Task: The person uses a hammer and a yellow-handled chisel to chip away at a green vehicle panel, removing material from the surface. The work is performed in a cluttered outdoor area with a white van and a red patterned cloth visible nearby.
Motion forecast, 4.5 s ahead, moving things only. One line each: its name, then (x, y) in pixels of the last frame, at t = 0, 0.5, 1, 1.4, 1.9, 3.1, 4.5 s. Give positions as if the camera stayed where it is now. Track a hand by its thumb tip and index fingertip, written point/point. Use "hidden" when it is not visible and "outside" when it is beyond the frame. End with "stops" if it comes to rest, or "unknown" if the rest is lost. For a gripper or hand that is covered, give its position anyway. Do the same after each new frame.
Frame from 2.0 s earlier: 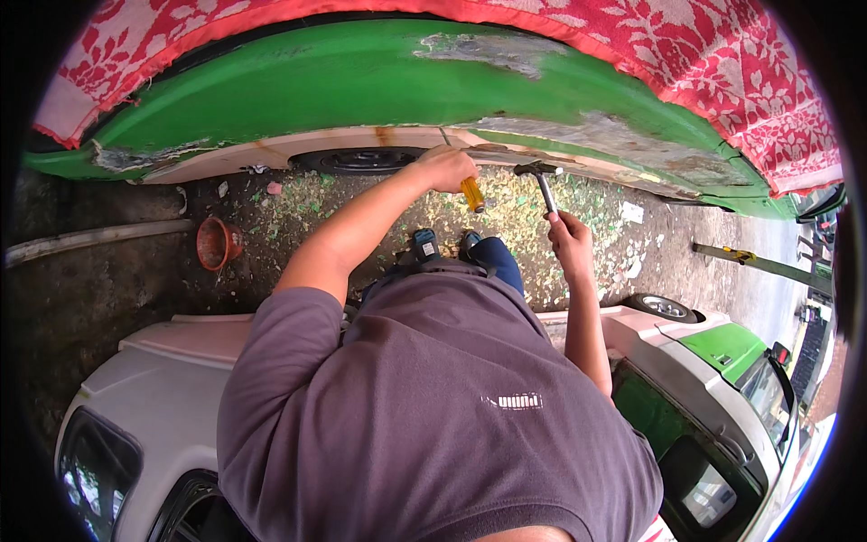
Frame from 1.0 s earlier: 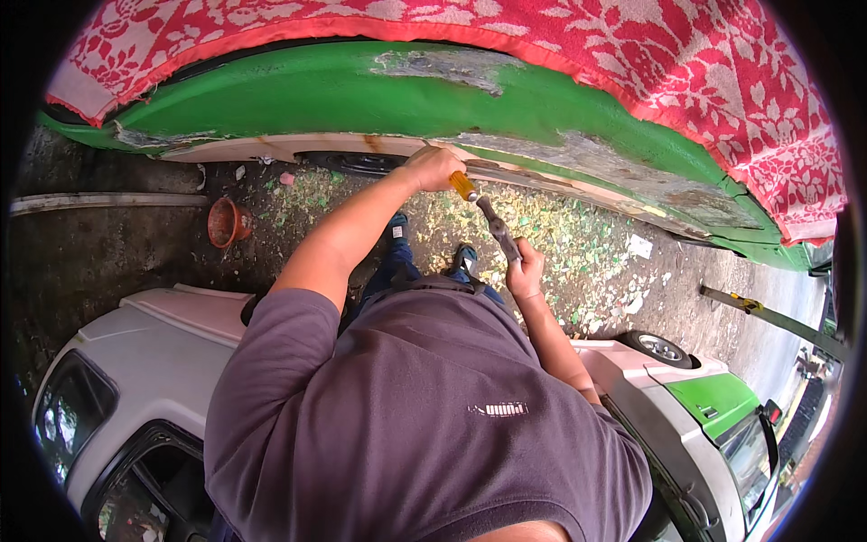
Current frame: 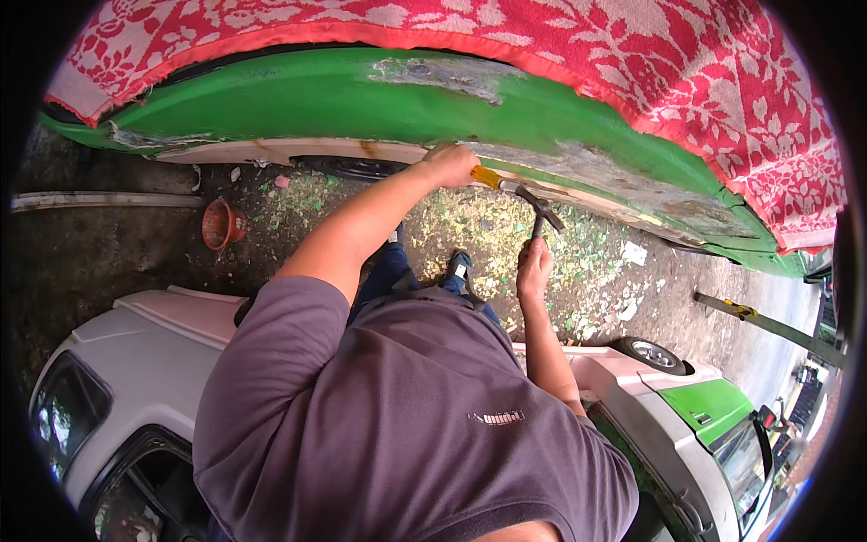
yellow-handled chisel: (478, 172) (472, 188) (480, 187) (475, 201) (478, 192) (466, 166) (412, 175)
metal hammer: (536, 230) (552, 233) (558, 241) (555, 242) (550, 239) (554, 218) (549, 213)
left hand: (471, 179)/(471, 178) (461, 184)/(469, 182) (486, 194)/(480, 184) (477, 202)/(472, 196) (481, 194)/(475, 190) (485, 165)/(467, 163) (423, 170)/(419, 161)
right hand: (536, 240)/(522, 258) (554, 239)/(539, 258) (561, 248)/(548, 267) (559, 249)/(546, 268) (556, 245)/(544, 267) (557, 228)/(545, 249) (554, 223)/(545, 247)

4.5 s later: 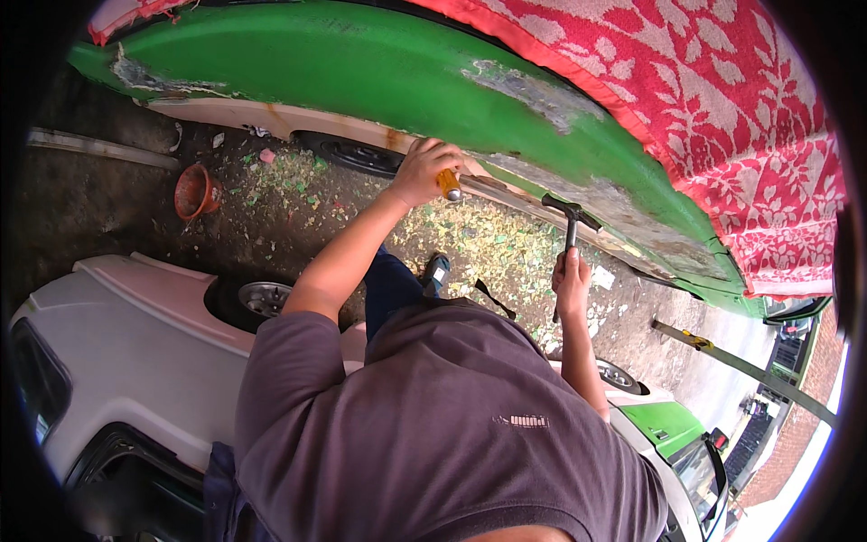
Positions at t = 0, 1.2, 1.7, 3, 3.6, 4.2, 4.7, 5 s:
yellow-handled chisel: (444, 176) (432, 178) (451, 172) (387, 174) (393, 177) (392, 172) (411, 175) (414, 175)
metal hammer: (570, 237) (567, 227) (580, 244) (554, 212) (518, 203) (524, 207) (479, 242) (458, 243)
left hand: (456, 173)/(455, 163) (434, 177)/(436, 171) (451, 177)/(460, 169) (412, 164)/(404, 170) (418, 168)/(409, 172) (417, 163)/(409, 169) (434, 166)/(421, 171) (437, 168)/(424, 171)
right hand: (574, 247)/(561, 267) (574, 237)/(557, 257) (583, 251)/(565, 270) (561, 222)/(550, 249) (524, 215)/(521, 237) (531, 221)/(528, 244) (482, 245)/(491, 240) (466, 245)/(480, 239)

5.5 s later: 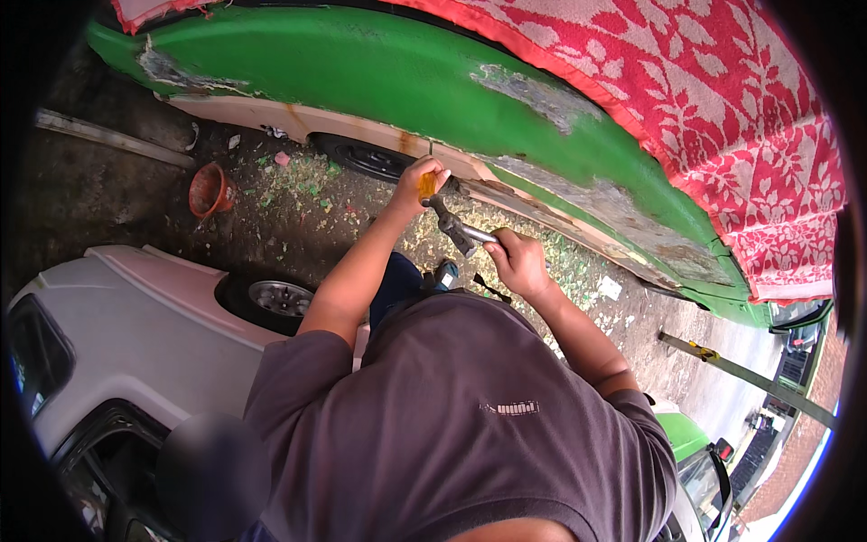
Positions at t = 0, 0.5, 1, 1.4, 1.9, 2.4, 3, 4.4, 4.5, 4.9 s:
yellow-handled chisel: (428, 178) (443, 184) (426, 179) (421, 180) (416, 179) (425, 181) (472, 186) (480, 198) (480, 197) (473, 204)
metal hammer: (478, 236) (499, 229) (505, 226) (509, 224) (512, 225) (511, 222) (550, 241) (532, 261) (529, 259) (519, 265)
left hand: (449, 173)/(437, 176) (465, 184)/(449, 182) (447, 173)/(440, 170) (446, 179)/(437, 177) (439, 174)/(428, 175) (443, 175)/(433, 172) (471, 197)/(476, 186) (482, 214)/(485, 202) (482, 214)/(486, 202) (474, 221)/(479, 210)
right hand: (483, 242)/(493, 239) (502, 238)/(507, 239) (508, 234)/(513, 239) (510, 232)/(516, 240) (512, 232)/(516, 241) (512, 230)/(518, 239) (551, 250)/(547, 262) (533, 266)/(518, 279) (529, 265)/(514, 277) (519, 269)/(499, 280)

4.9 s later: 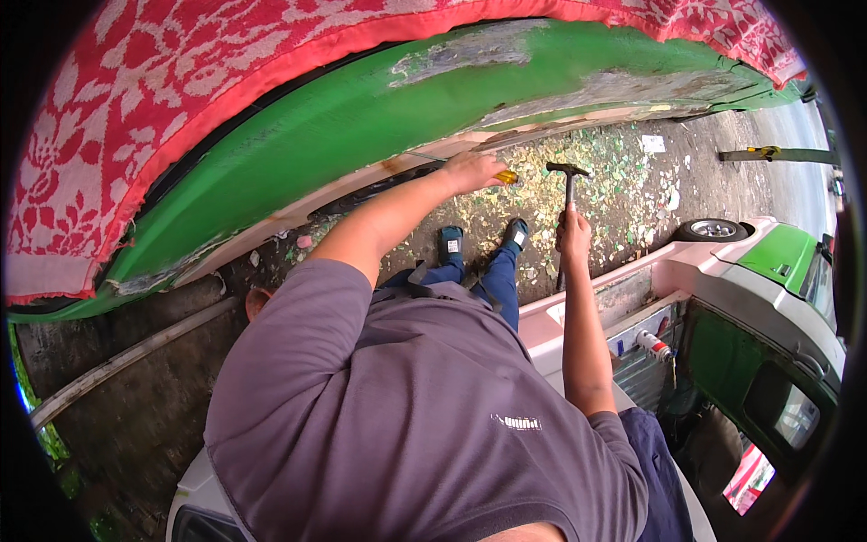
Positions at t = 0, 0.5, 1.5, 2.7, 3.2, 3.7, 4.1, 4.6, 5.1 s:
yellow-handled chisel: (490, 172) (491, 174) (494, 164) (477, 159) (492, 182) (487, 182) (493, 170) (492, 162) (490, 158)
metal hammer: (569, 199) (566, 204) (542, 200) (556, 192) (570, 198) (565, 206) (549, 209) (554, 201) (561, 195)
left hand: (502, 187)/(500, 173) (500, 188)/(496, 175) (500, 175)/(495, 161) (483, 171)/(476, 158) (501, 198)/(495, 183) (496, 195)/(489, 181) (498, 185)/(494, 172) (500, 174)/(492, 159) (497, 169)/(490, 156)
right hand: (572, 203)/(561, 224) (566, 207)/(558, 227) (553, 201)/(545, 218) (560, 194)/(549, 209) (576, 198)/(566, 213) (571, 206)/(559, 221) (555, 212)/(547, 229) (555, 201)/(546, 218) (564, 197)/(554, 213)

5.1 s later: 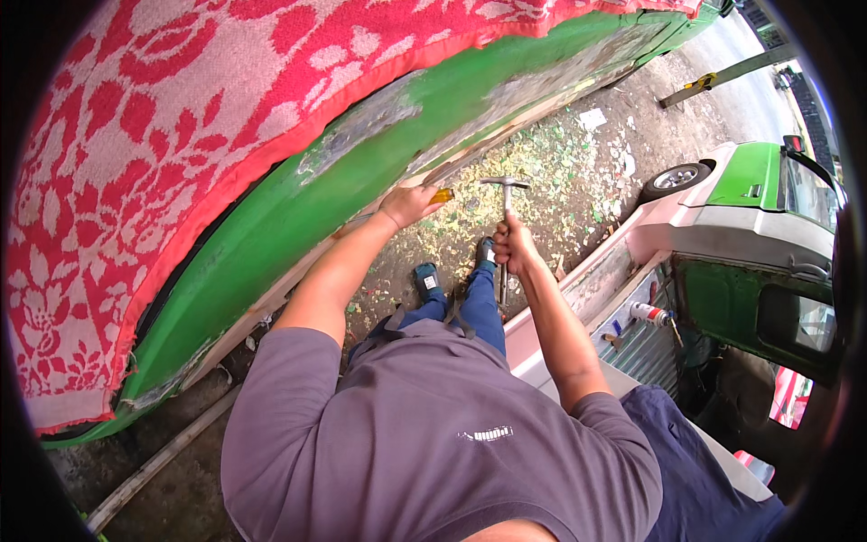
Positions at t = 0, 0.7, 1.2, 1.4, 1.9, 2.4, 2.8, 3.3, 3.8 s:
yellow-handled chisel: (431, 198) (432, 199) (411, 210) (423, 211) (435, 211) (436, 212) (433, 205) (430, 192) (424, 204)
metal hammer: (507, 211) (518, 212) (500, 209) (501, 202) (517, 201) (519, 201) (475, 216) (514, 213) (509, 203)
left hand: (440, 206)/(430, 195) (443, 209)/(433, 196) (424, 216)/(413, 203) (434, 221)/(425, 207) (451, 222)/(444, 206) (448, 221)/(438, 209) (444, 211)/(434, 196) (445, 199)/(430, 186) (439, 211)/(427, 197)
right hand: (510, 212)/(505, 231) (512, 212)/(505, 234) (501, 211)/(497, 234) (509, 201)/(505, 225) (524, 198)/(520, 222) (526, 199)/(519, 223) (492, 211)/(488, 238) (521, 214)/(510, 238) (520, 203)/(510, 230)

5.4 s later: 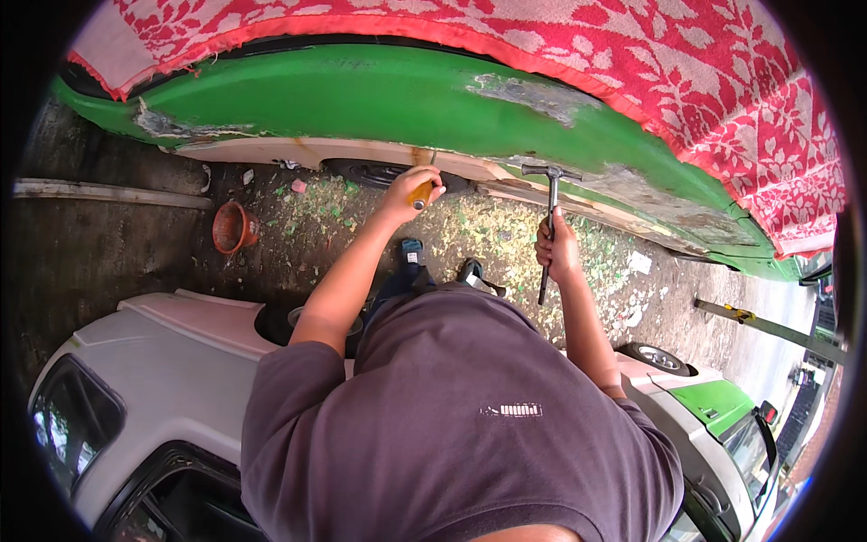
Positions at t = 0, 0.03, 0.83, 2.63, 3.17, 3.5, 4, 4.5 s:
yellow-handled chisel: (424, 188) (424, 184) (385, 183) (389, 182) (389, 178) (397, 179) (408, 174) (407, 175)
metal hammer: (553, 203) (553, 199) (528, 197) (452, 232) (464, 206) (458, 210) (432, 220) (465, 219)
left hand: (445, 190)/(437, 181) (445, 189)/(436, 181) (406, 185)/(396, 178) (402, 170)/(392, 173) (409, 175)/(399, 173) (414, 174)/(403, 171) (424, 168)/(412, 167) (426, 173)/(410, 165)
right hand: (559, 207)/(549, 231) (559, 205)/(549, 230) (535, 200)/(522, 227) (435, 234)/(449, 242) (457, 216)/(470, 230) (454, 222)/(467, 233) (436, 234)/(454, 240) (461, 230)/(475, 243)

